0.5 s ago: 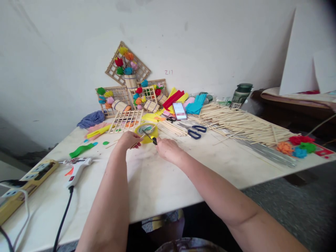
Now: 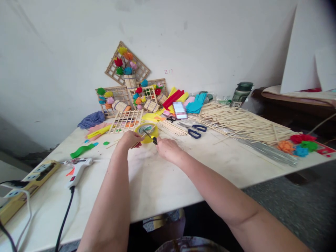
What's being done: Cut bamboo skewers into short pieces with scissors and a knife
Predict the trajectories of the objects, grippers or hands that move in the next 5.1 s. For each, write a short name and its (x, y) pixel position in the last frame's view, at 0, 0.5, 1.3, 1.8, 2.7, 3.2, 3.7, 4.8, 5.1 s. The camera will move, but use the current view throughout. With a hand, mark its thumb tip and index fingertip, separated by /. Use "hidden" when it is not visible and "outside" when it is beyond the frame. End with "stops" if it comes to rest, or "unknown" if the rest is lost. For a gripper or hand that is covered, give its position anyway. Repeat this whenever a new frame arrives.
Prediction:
short bamboo skewer piece: (138, 143) (138, 142) (138, 142) (138, 142) (138, 142) (128, 143) (132, 150) hidden hidden
left hand: (147, 138)/(142, 142) (146, 140)/(141, 144) (148, 140)/(142, 144) (146, 140)/(141, 144) (145, 139)/(142, 143) (129, 139)/(125, 141) unknown

